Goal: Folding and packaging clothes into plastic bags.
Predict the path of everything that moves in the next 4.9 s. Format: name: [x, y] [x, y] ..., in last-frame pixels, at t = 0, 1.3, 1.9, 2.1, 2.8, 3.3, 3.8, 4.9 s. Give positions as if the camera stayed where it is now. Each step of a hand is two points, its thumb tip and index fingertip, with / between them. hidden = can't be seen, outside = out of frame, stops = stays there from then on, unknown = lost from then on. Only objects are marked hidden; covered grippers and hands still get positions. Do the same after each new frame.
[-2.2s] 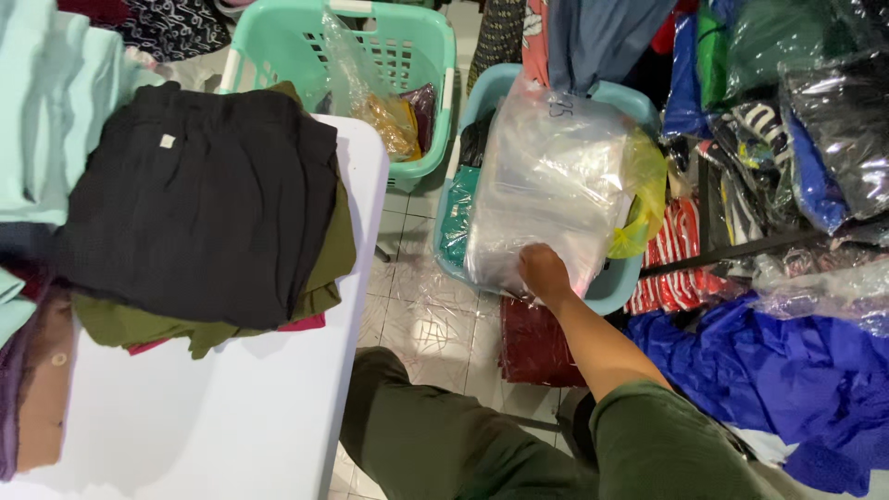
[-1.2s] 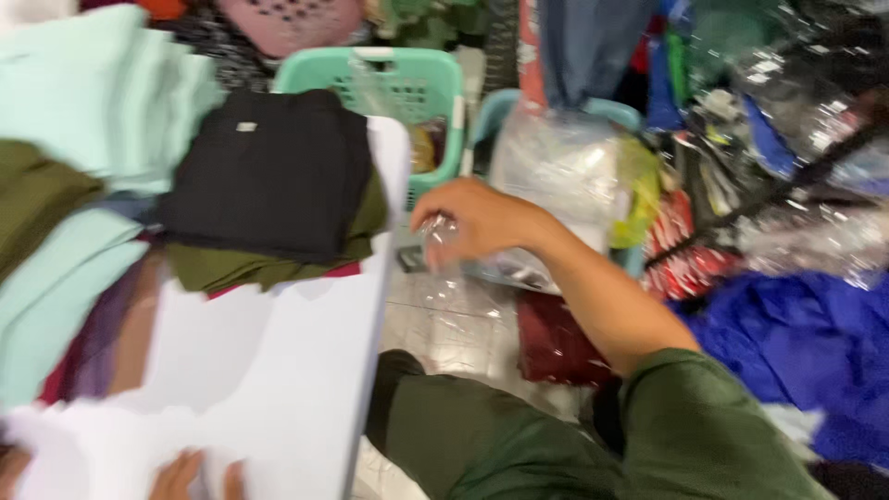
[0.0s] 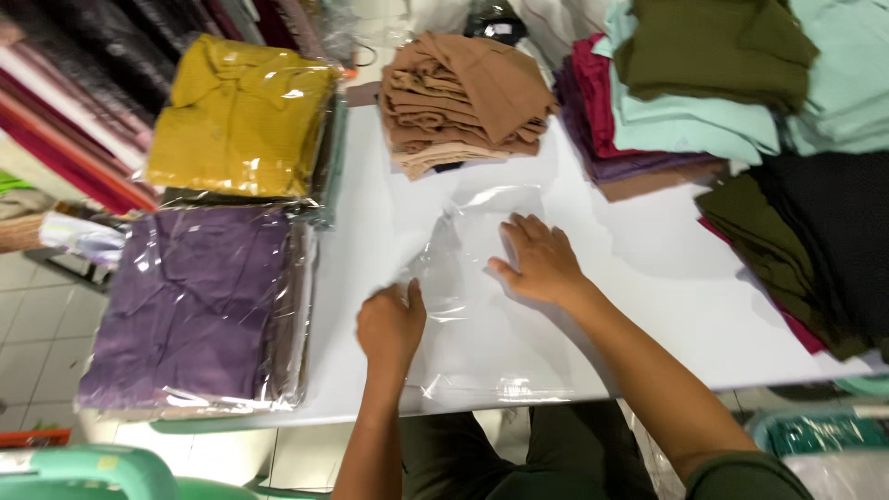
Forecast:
clear plastic bag: [486, 299] [554, 235] stops
black folded garment: [836, 243] [877, 221] [876, 228] [873, 228] outside outside [565, 196] [521, 269]
left hand: [409, 287]/[403, 298] [743, 303]/[749, 278] [766, 259]/[766, 246] [751, 270]/[755, 249] [729, 238]/[719, 227] [700, 237]/[703, 243] [503, 213]/[535, 220] [482, 286]/[444, 265]
right hand: [495, 265]/[505, 232] [786, 256]/[844, 231] [792, 247]/[816, 256] [802, 245]/[809, 260] outside outside [623, 144]/[625, 109] [576, 288]/[583, 266]

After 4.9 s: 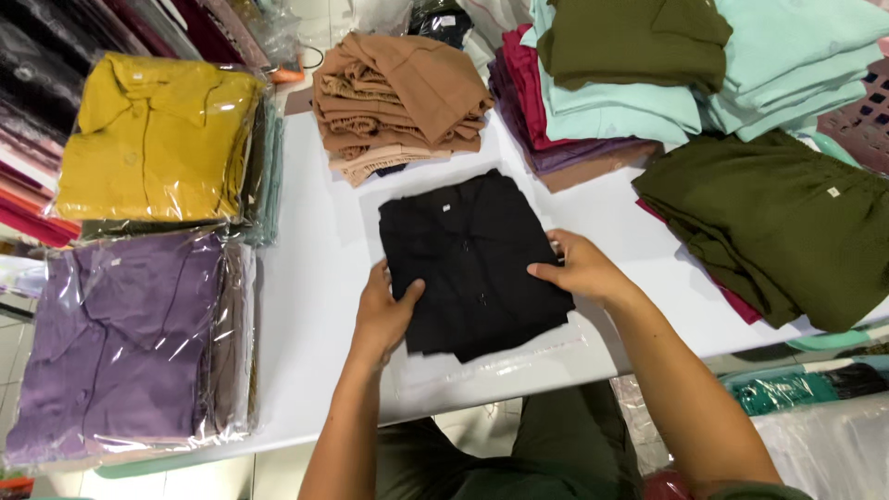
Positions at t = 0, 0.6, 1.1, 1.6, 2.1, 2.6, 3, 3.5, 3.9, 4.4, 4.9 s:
clear plastic bag: [479, 299] [479, 299] [479, 299] [479, 299] [427, 292] [402, 269] [393, 250] [395, 233] [395, 227] [385, 223] [384, 221]
black folded garment: [472, 264] [472, 269] [472, 267] [492, 253] [500, 238] [521, 225] [557, 237] [557, 256] [541, 290] [539, 286] [518, 268]
left hand: [428, 286]/[392, 267] [439, 275]/[400, 263] [428, 260]/[405, 262] [454, 210]/[478, 229] [460, 321]/[437, 277] [467, 334]/[462, 313] [474, 306]/[476, 299] [474, 296]/[466, 263] [426, 275]/[443, 239] [417, 282]/[444, 237] [428, 285]/[446, 227]
right hand: [525, 278]/[532, 255] [501, 244]/[535, 231] [496, 247]/[518, 229] [459, 223]/[489, 215] [496, 245]/[498, 207] [522, 240]/[522, 190] [570, 261]/[565, 218] [579, 297]/[574, 260] [570, 301]/[537, 294] [560, 300]/[531, 276] [528, 284]/[509, 250]

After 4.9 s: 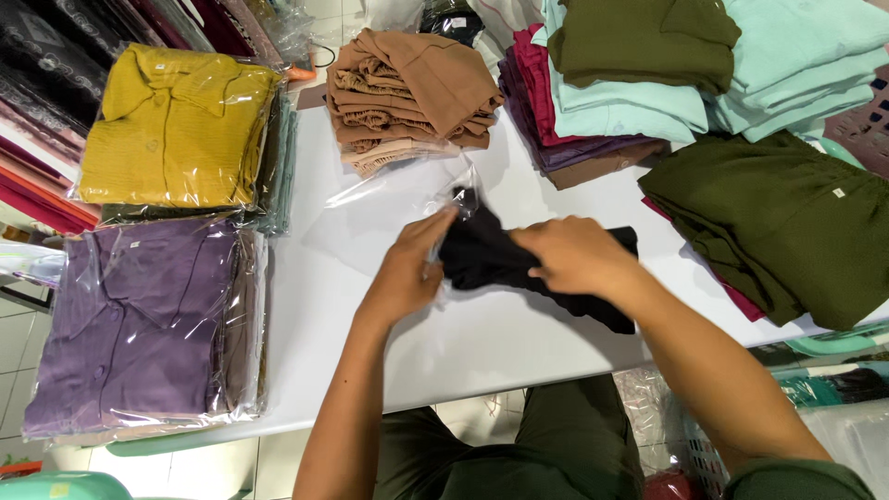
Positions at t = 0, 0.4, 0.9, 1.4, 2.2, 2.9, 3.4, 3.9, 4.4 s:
clear plastic bag: [396, 208] [418, 192] [437, 191] [448, 199] [459, 227] [480, 219] [459, 232] [450, 237] [461, 236]
black folded garment: [525, 261] [520, 254] [506, 237] [494, 232] [460, 221] [473, 198] [451, 208] [444, 210] [456, 226]
left hand: [436, 274]/[456, 217] [440, 275]/[468, 215] [457, 277]/[484, 215] [484, 288]/[520, 233] [526, 335]/[578, 291] [469, 310]/[464, 301] [452, 337]/[458, 331] [455, 339]/[455, 336] [378, 268]/[395, 276]
right hand: [534, 277]/[517, 244] [520, 271]/[517, 238] [521, 295]/[546, 218] [534, 290]/[549, 263] [511, 277]/[522, 263] [509, 253]/[523, 216] [482, 248]/[495, 210] [474, 259]/[493, 217] [487, 278]/[518, 227]

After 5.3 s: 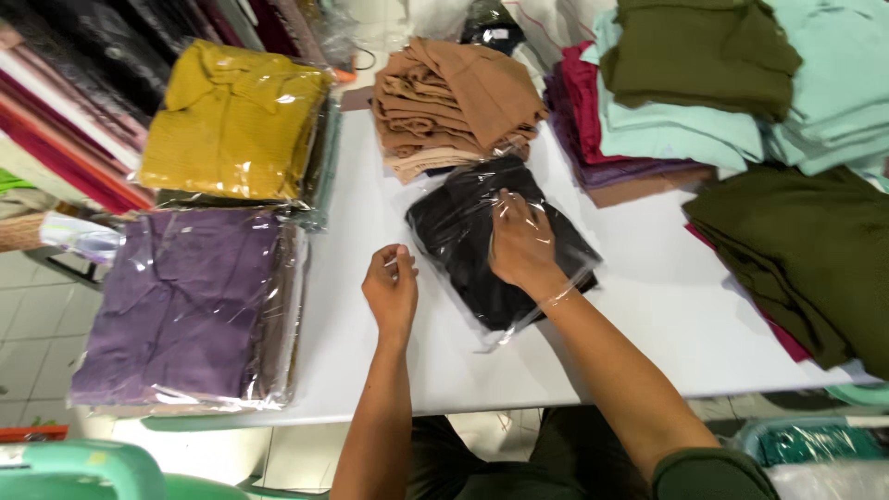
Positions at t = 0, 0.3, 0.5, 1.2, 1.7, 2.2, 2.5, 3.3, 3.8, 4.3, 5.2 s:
clear plastic bag: [497, 247] [503, 250] [510, 251] [507, 251] [506, 252] [504, 251] [513, 254] [529, 262] [479, 261] [485, 260] [524, 263]
black folded garment: [496, 243] [503, 244] [507, 245] [507, 246] [505, 244] [504, 245] [512, 246] [530, 256] [477, 257] [483, 253] [523, 256]
left hand: [405, 254]/[404, 254] [410, 254]/[411, 257] [408, 254]/[409, 257] [384, 233]/[392, 236] [378, 231]/[389, 237] [381, 230]/[391, 236] [383, 230]/[391, 238] [436, 233]/[434, 246] [415, 243]/[415, 267] [447, 257]/[432, 262] [484, 274]/[465, 263]
right hand: [496, 245]/[498, 209] [478, 250]/[470, 207] [468, 251]/[461, 214] [444, 247]/[432, 232] [431, 248]/[421, 231] [437, 244]/[429, 204] [449, 257]/[439, 220] [494, 252]/[520, 208] [468, 239]/[504, 196] [467, 231]/[489, 187] [494, 257]/[503, 218]

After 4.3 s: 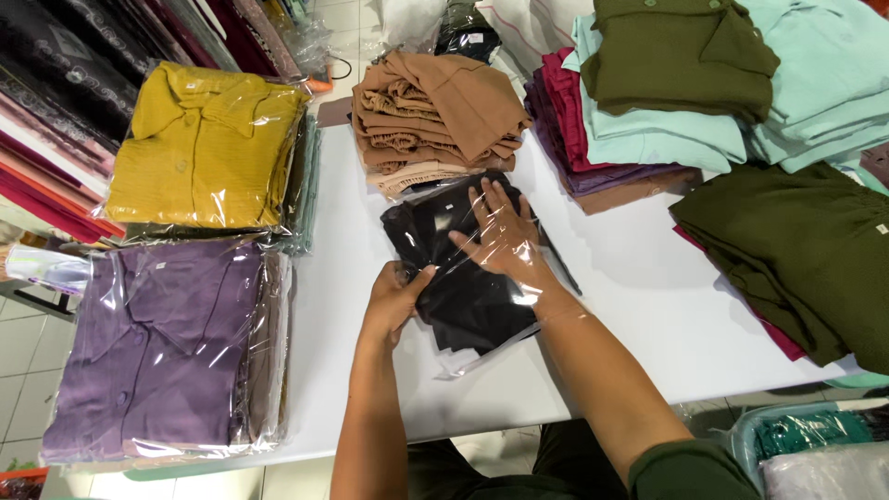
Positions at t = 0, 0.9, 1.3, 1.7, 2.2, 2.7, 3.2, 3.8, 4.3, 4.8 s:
clear plastic bag: [472, 271] [512, 273] [489, 265] [488, 266] [489, 267] [484, 263] [486, 252] [499, 267] [510, 265] [507, 259]
black folded garment: [469, 264] [511, 266] [489, 259] [485, 260] [485, 260] [483, 257] [488, 247] [506, 260] stops
left hand: [433, 271]/[418, 276] [473, 288]/[452, 276] [456, 281]/[424, 267] [439, 326]/[419, 323] [544, 354]/[554, 324] [547, 320]/[552, 286] [554, 286]/[557, 252] [540, 360]/[555, 342] [456, 346]/[454, 339] [469, 335]/[468, 342]
right hand: [452, 242]/[472, 196] [482, 268]/[488, 228] [469, 274]/[468, 232] [544, 366]/[545, 326] [583, 323]/[583, 313] [583, 306]/[576, 303] [584, 305]/[579, 303] [610, 317]/[611, 310] [517, 373]/[491, 343] [441, 278]/[428, 237]

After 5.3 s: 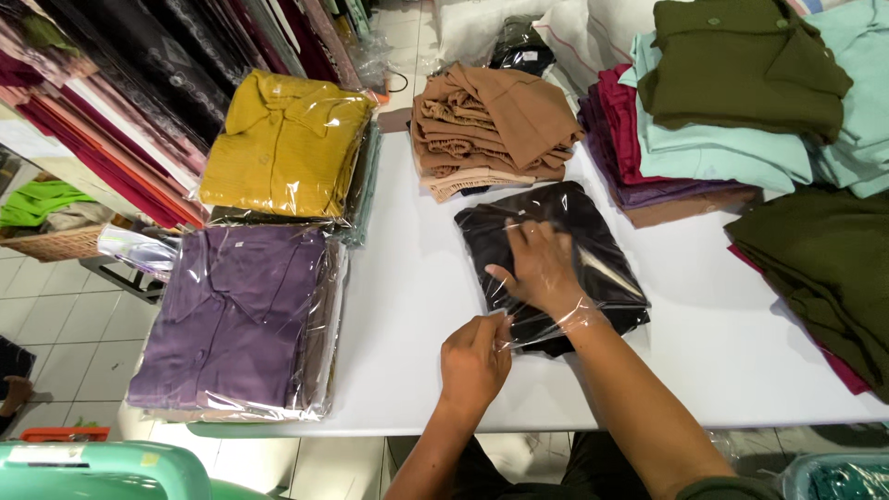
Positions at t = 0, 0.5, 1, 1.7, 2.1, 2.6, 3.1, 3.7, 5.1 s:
clear plastic bag: [551, 268] [537, 262] [536, 267] [538, 270] [540, 267] [534, 264] [548, 269] [551, 273] [529, 272]
black folded garment: [551, 267] [537, 257] [535, 261] [538, 259] [538, 254] [533, 253] [545, 256] [544, 255] [526, 259]
left hand: [504, 326]/[503, 332] [508, 335]/[505, 343] [497, 344]/[507, 344] [469, 286]/[467, 296] [472, 280]/[470, 287] [478, 287]/[472, 291] [496, 315]/[478, 302] [502, 410]/[490, 387] [470, 274]/[456, 273]
right hand: [491, 277]/[510, 232] [459, 262]/[450, 227] [512, 236]/[527, 196] [493, 278]/[503, 226] [498, 291]/[487, 252] [557, 306]/[573, 258] [570, 404]/[554, 382] [455, 295]/[483, 273] [572, 255]/[593, 250]

